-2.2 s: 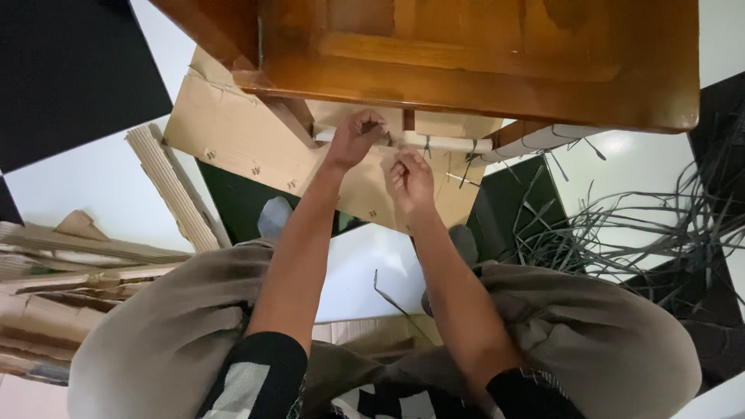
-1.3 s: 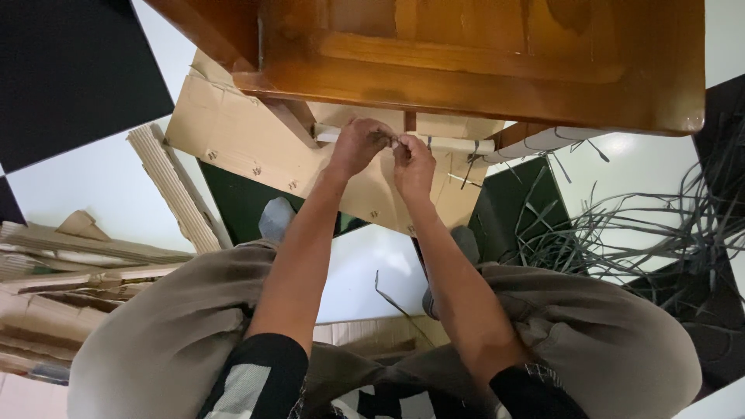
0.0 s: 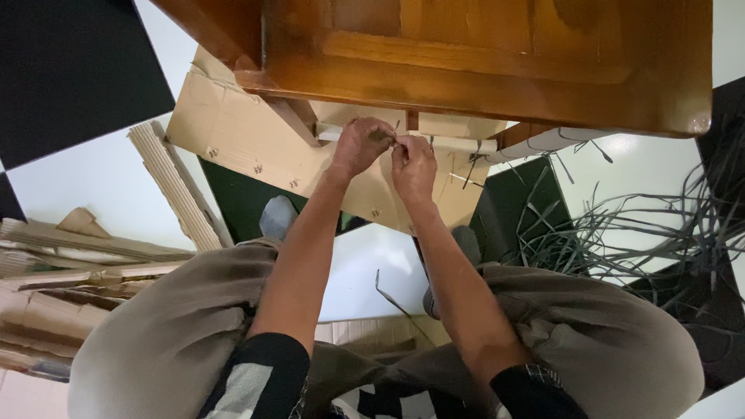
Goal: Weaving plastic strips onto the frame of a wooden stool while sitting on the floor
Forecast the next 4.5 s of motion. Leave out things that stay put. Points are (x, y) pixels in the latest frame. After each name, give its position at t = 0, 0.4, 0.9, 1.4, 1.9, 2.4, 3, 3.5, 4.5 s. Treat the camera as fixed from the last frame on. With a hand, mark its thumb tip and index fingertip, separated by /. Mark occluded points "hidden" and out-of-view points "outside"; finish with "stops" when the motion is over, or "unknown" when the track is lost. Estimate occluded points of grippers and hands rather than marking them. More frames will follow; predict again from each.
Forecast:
left hand: (392, 142)/(392, 137) (389, 139)/(388, 134) (391, 142)/(391, 137) (389, 137)/(392, 133) (388, 135)/(390, 131) (387, 131)/(389, 128) (392, 146)/(395, 124) (427, 198)/(421, 203) (484, 254)/(487, 247)
right hand: (398, 144)/(397, 141) (399, 145)/(398, 141) (397, 145)/(397, 140) (403, 153)/(400, 151) (401, 161)/(395, 160) (401, 173)/(395, 172) (420, 195)/(416, 193) (458, 203)/(457, 207) (554, 255)/(554, 255)

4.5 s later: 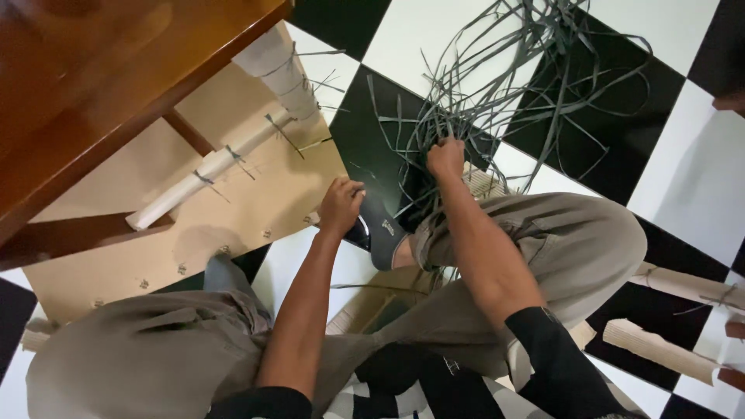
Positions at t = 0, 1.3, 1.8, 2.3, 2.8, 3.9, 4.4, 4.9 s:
dark gray plastic strip: hidden (310, 168) (239, 205) (261, 232) (217, 218) (217, 217) (152, 182) (149, 180)
left hand: (363, 196)/(362, 188) (302, 157)/(306, 165) (220, 200)/(225, 204) (157, 195)/(138, 178) (170, 179)/(161, 174) (166, 168)/(173, 169) (146, 184)/(148, 190) (144, 180)/(145, 187)
right hand: (436, 146)/(440, 144) (320, 175)/(332, 178) (240, 203)/(251, 210) (232, 211)/(237, 214) (194, 187)/(194, 189) (186, 181)/(186, 188) (181, 201)/(178, 205) (147, 169)/(167, 176)

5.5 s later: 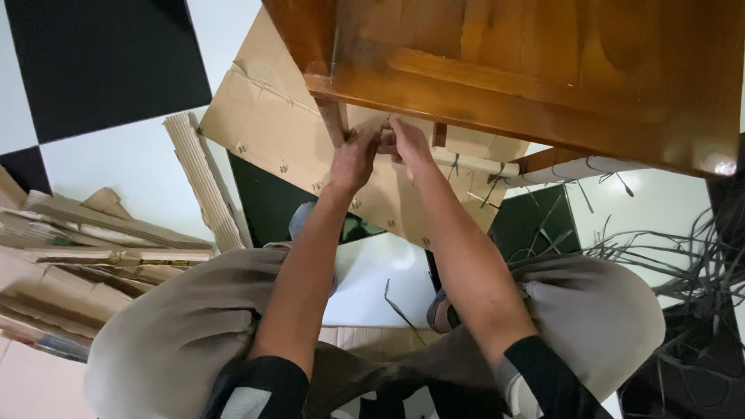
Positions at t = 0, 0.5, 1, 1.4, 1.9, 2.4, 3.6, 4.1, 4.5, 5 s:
dark gray plastic strip: (381, 135) (376, 139) (380, 139) (374, 145) (374, 151) (374, 150) (381, 149) (381, 146) stops
left hand: (378, 142)/(378, 144) (374, 139)/(370, 139) (379, 140)/(375, 139) (367, 128)/(363, 126) (367, 157)/(367, 154) (371, 158)/(369, 161) (371, 176)/(372, 171) (371, 159)/(368, 160) (379, 143)/(375, 142) (375, 143)/(382, 139)
right hand: (394, 118)/(385, 127) (387, 162)/(381, 163) (374, 172)/(371, 164) (373, 162)/(368, 164) (373, 173)/(365, 172) (371, 180)/(365, 183) (381, 152)/(383, 153) (382, 151)/(379, 154) (376, 146)/(377, 144) (383, 145)/(383, 147)

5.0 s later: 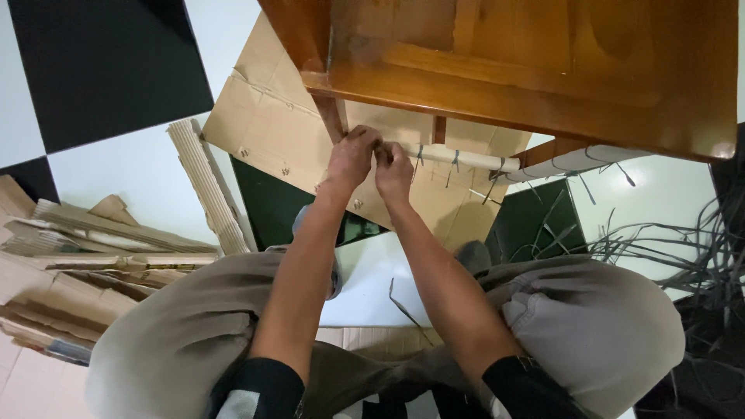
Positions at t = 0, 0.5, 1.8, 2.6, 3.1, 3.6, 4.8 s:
left hand: (371, 146)/(378, 142) (374, 144)/(373, 144) (376, 148)/(374, 144) (368, 140)/(366, 140) (367, 138)/(366, 137) (366, 140)/(364, 137) (370, 147)/(373, 143)
right hand: (378, 148)/(378, 150) (383, 145)/(389, 149) (381, 149)/(378, 150) (378, 160)/(380, 163) (377, 164)/(374, 164) (375, 166)/(371, 165) (379, 150)/(381, 152)

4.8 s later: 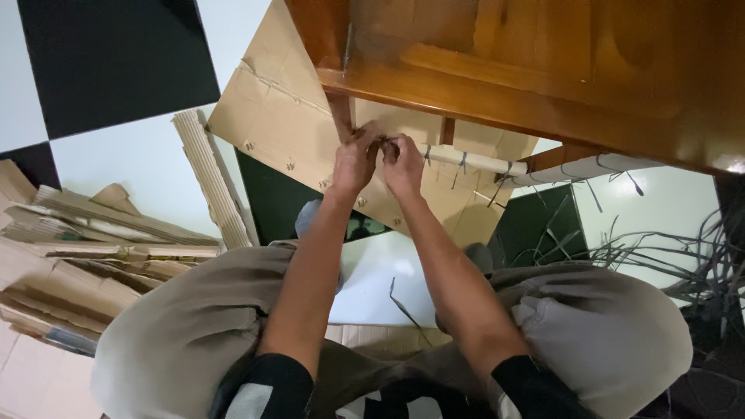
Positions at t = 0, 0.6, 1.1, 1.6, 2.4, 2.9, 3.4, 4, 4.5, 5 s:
left hand: (379, 140)/(383, 136) (380, 140)/(377, 139) (381, 142)/(375, 142) (378, 142)/(376, 142) (377, 141)/(376, 133) (375, 140)/(377, 138) (375, 140)/(377, 138) (377, 133)/(372, 131) (376, 138)/(379, 131) (358, 140)/(367, 134)
right hand: (388, 144)/(389, 145) (387, 142)/(395, 144) (387, 139)/(389, 143) (383, 143)/(385, 146) (383, 143)/(389, 148) (385, 142)/(385, 144) (384, 142)/(382, 144) (387, 151)/(390, 154) (381, 165)/(377, 164) (401, 179)/(397, 174)

